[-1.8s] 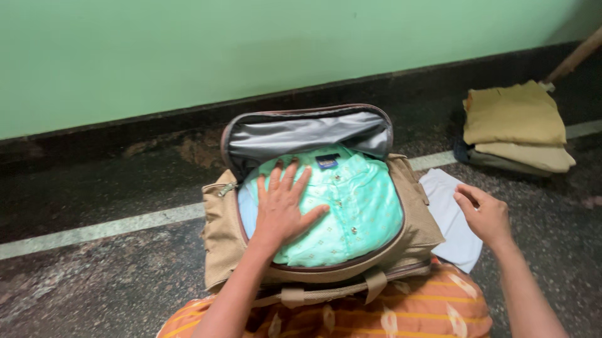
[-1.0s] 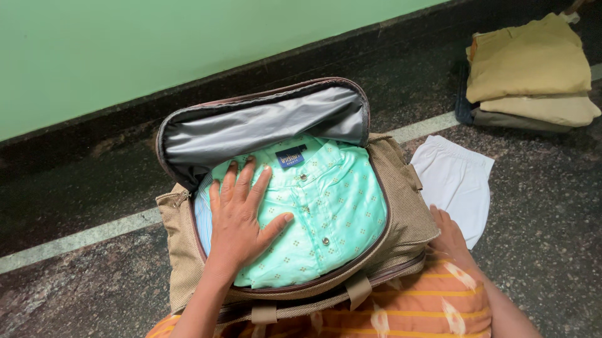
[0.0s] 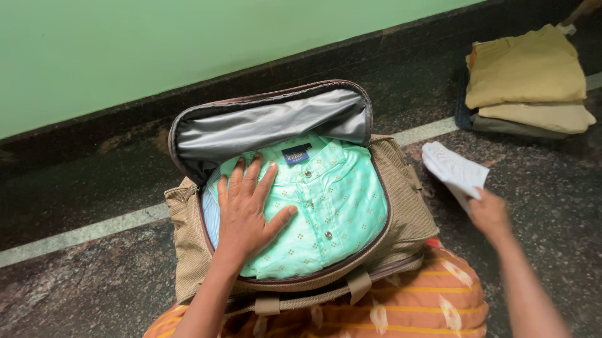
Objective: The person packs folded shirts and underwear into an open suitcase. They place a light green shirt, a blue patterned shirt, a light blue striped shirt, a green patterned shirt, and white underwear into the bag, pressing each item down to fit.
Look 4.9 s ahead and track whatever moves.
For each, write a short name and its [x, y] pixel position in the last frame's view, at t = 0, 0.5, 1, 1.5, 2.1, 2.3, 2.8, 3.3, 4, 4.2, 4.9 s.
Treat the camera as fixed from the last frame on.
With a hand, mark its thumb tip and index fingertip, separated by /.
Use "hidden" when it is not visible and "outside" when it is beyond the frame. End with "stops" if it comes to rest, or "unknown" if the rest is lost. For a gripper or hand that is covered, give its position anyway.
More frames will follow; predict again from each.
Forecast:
white underwear: [456, 174] [519, 197] [339, 143] [296, 192] [303, 185] [303, 184] [290, 139] [245, 180] [252, 187] stops
left hand: [295, 211]/[273, 168] [297, 213]/[273, 169] [295, 212]/[271, 172] [290, 230]/[263, 179] [295, 222]/[276, 182] [295, 224]/[272, 180] [276, 211]/[258, 182] [221, 194]/[203, 176] [208, 195]/[201, 181] [208, 192]/[199, 180] [195, 200]/[183, 182]
right hand: [470, 197]/[468, 186] [556, 152]/[547, 147] [380, 229]/[346, 209] [314, 189]/[306, 179] [288, 173]/[284, 150] [294, 235]/[267, 198] [304, 165]/[296, 138] [233, 204]/[199, 187] [226, 253]/[212, 199] [226, 249]/[212, 200] [200, 226]/[179, 173]

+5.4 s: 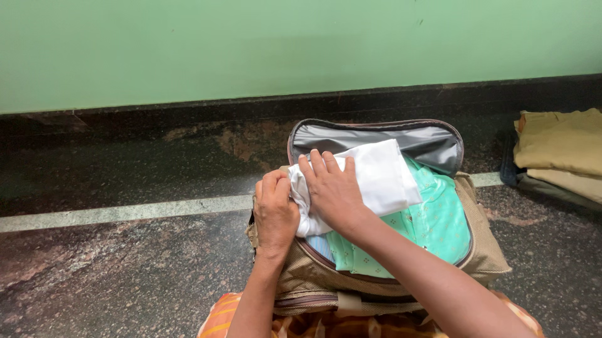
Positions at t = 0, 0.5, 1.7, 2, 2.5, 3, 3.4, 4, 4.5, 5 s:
left hand: [286, 193]/[289, 185] [290, 198]/[281, 195] [297, 158]/[296, 167] [291, 148]/[292, 157] [289, 145]/[290, 154] [290, 146]/[292, 154] [291, 149]/[292, 155] [358, 186]/[353, 165] [370, 187]/[357, 168] [365, 188]/[352, 168]
right hand: [310, 188]/[302, 153] [302, 197]/[303, 154] [300, 200]/[299, 177] [301, 201]/[301, 177] [300, 203]/[307, 190] [295, 203]/[304, 201] [298, 192]/[301, 191] [350, 189]/[358, 160] [365, 190]/[368, 175] [356, 166]/[368, 173]

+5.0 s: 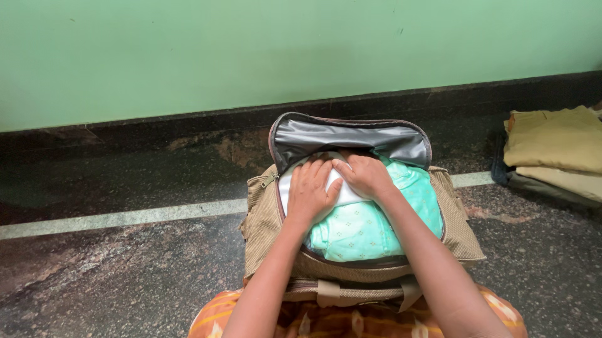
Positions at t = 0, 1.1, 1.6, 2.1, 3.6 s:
left hand: [340, 181]/[330, 163] [341, 219]/[329, 190] [335, 280]/[335, 265] [336, 276]/[334, 270] [344, 276]/[336, 263]
right hand: [336, 162]/[349, 170] [370, 270]/[375, 204] [367, 261]/[371, 205] [352, 260]/[356, 203] [360, 267]/[339, 200]

